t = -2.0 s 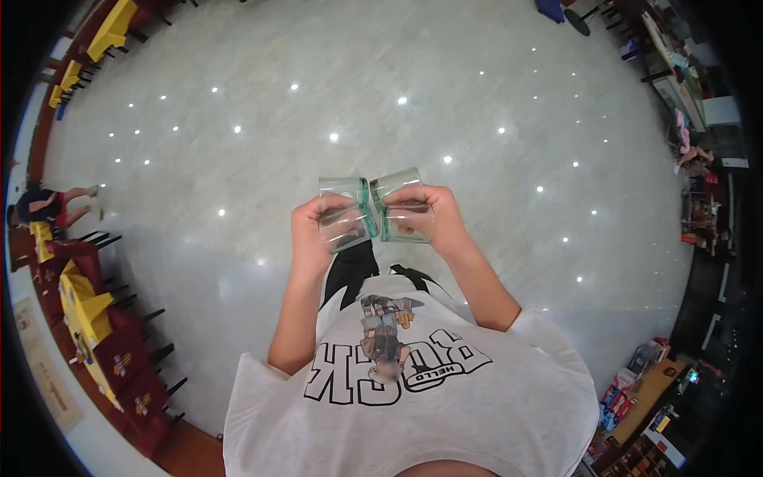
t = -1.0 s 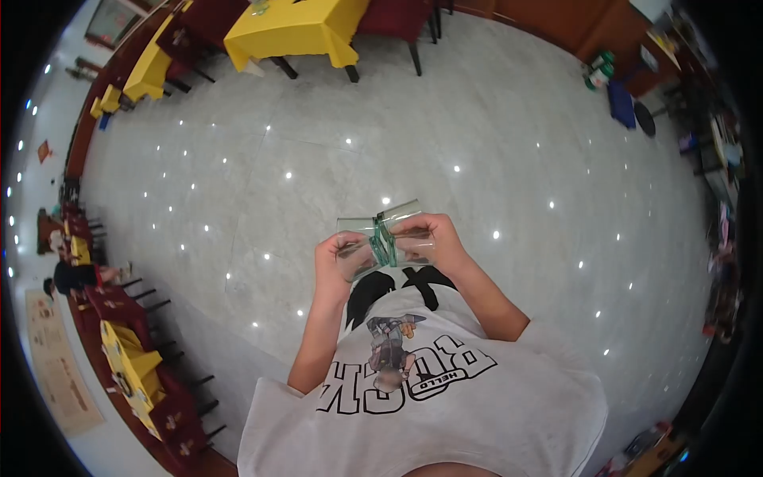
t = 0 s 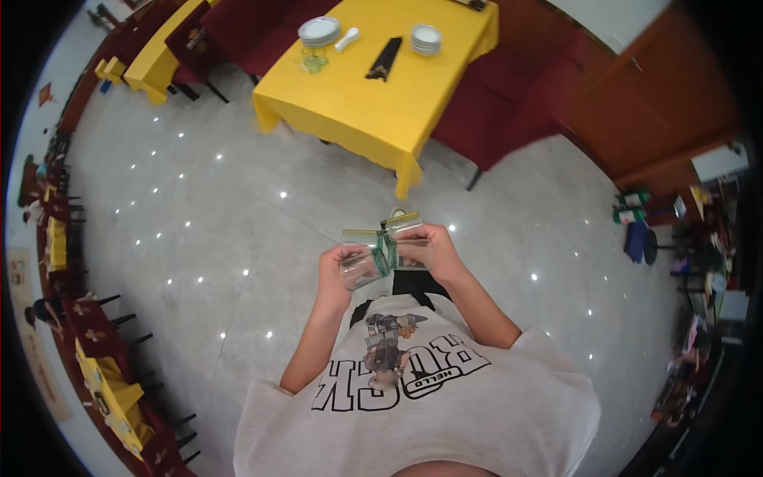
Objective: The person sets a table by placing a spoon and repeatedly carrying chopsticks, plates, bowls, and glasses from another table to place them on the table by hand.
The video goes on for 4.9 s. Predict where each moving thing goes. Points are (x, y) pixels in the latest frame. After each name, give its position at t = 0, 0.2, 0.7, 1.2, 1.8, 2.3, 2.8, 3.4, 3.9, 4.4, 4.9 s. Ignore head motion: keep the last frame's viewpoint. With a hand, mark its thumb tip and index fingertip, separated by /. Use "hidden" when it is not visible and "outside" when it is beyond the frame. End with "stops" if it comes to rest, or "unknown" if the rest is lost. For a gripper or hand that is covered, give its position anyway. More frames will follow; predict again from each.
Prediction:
pair of green drinking glasses: (364, 258) (337, 163) (328, 75) (335, 58) (337, 64) (337, 68) (336, 65) (334, 60) stops
pair of green drinking glasses: (407, 242) (372, 156) (358, 86) (351, 74) (349, 77) (350, 76) (346, 70) (345, 66) (347, 71) (344, 65) (343, 65)
left hand: (371, 257)/(366, 249) (345, 159)/(341, 157) (332, 73)/(330, 74) (329, 57)/(329, 57) (331, 63)/(331, 64) (332, 67)/(333, 68) (331, 64)/(332, 66) (331, 58)/(330, 60) (328, 64)/(328, 65) (324, 58)/(326, 58) (323, 73)/(322, 69)
right hand: (396, 248)/(393, 238) (367, 154)/(365, 149) (350, 80)/(353, 80) (347, 68)/(346, 68) (346, 72)/(346, 70) (343, 71)/(345, 69) (342, 67)/(344, 64) (340, 65)/(343, 61) (341, 69)/(344, 66) (340, 64)/(342, 57) (359, 91)/(364, 85)

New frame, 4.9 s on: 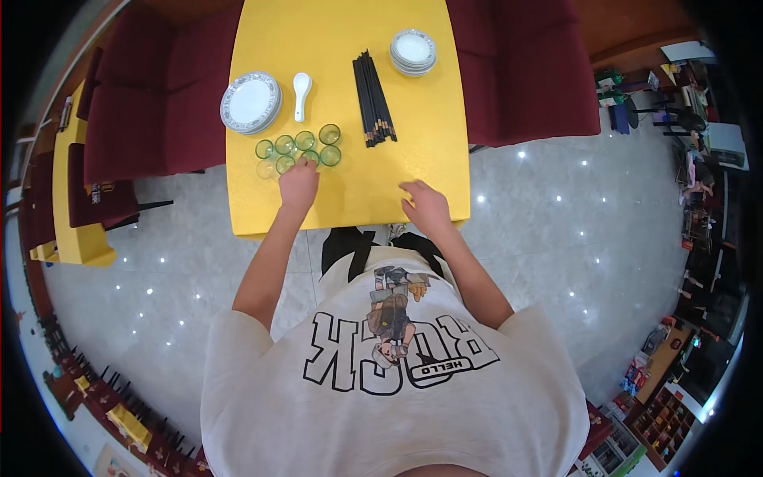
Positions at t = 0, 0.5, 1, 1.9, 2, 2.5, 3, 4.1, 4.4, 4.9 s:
left hand: (317, 176)/(312, 172) (306, 174)/(307, 173) (325, 179)/(322, 175) (376, 149)/(355, 142) (376, 146)/(354, 140) (382, 132)/(366, 132) (388, 120)/(374, 132) (391, 124)/(381, 143) (392, 130)/(380, 147) (388, 145)/(381, 153)
right hand: (405, 202)/(403, 187) (442, 230)/(440, 221) (446, 232)/(444, 224) (407, 160)/(414, 146) (400, 146)/(408, 133) (388, 126)/(392, 125) (390, 113)/(391, 127) (387, 119)/(384, 136) (384, 120)/(379, 138) (375, 135)/(380, 150)

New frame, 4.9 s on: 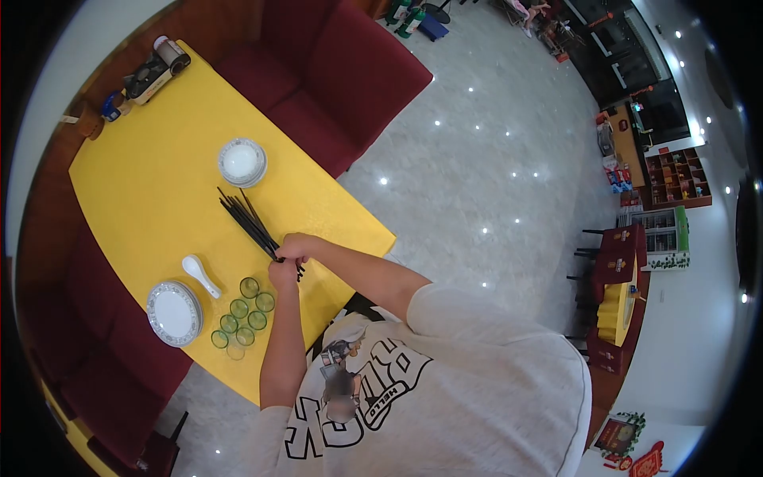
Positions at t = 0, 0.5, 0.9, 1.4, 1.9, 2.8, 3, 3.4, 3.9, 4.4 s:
bundle of black chopsticks: (259, 233) (258, 239) (274, 250) (305, 256) (371, 263) (337, 264) (315, 253) (315, 251) (313, 256) (319, 266)
single black chopstick: hidden hidden (232, 230) (232, 230) (240, 227) (325, 260) hidden hidden hidden hidden
left hand: (291, 251)/(292, 260) (288, 256)/(290, 268) (300, 266)/(307, 279) (312, 278)/(309, 290) (261, 240)/(248, 244) (337, 270)/(321, 261) (344, 241)/(335, 235) (336, 237)/(334, 241) (338, 237)/(338, 249) (338, 250)/(338, 261)
right hand: (276, 255)/(290, 260) (276, 263)/(292, 262) (260, 257)/(268, 261) (290, 265)/(300, 261) (362, 269)/(364, 270) (339, 283)/(339, 280) (328, 264)/(319, 255) (330, 254)/(317, 243) (320, 262)/(315, 255) (346, 285)/(342, 273)

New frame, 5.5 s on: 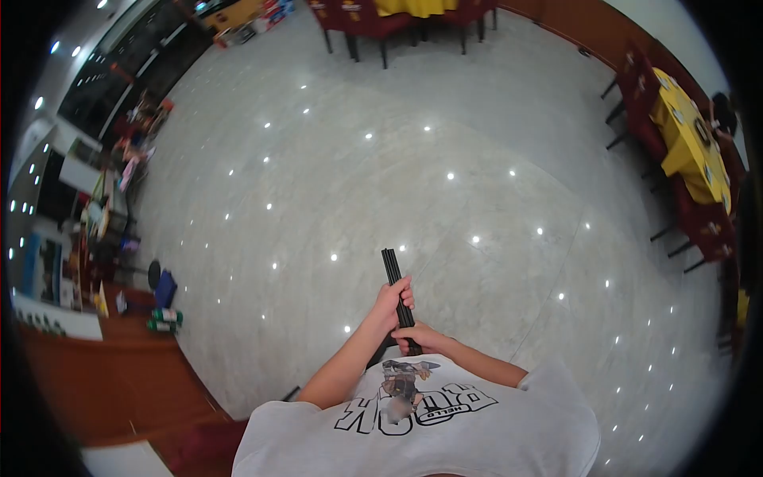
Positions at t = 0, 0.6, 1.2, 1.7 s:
bundle of black chopsticks: (399, 297) (431, 139) (409, 50) (409, 18)
left hand: (408, 277)/(404, 288) (445, 132)/(437, 139) (417, 44)/(411, 47) (414, 17)/(411, 20)
right hand: (393, 335)/(401, 338) (413, 163)/(421, 166) (402, 61)/(408, 62) (410, 25)/(413, 25)

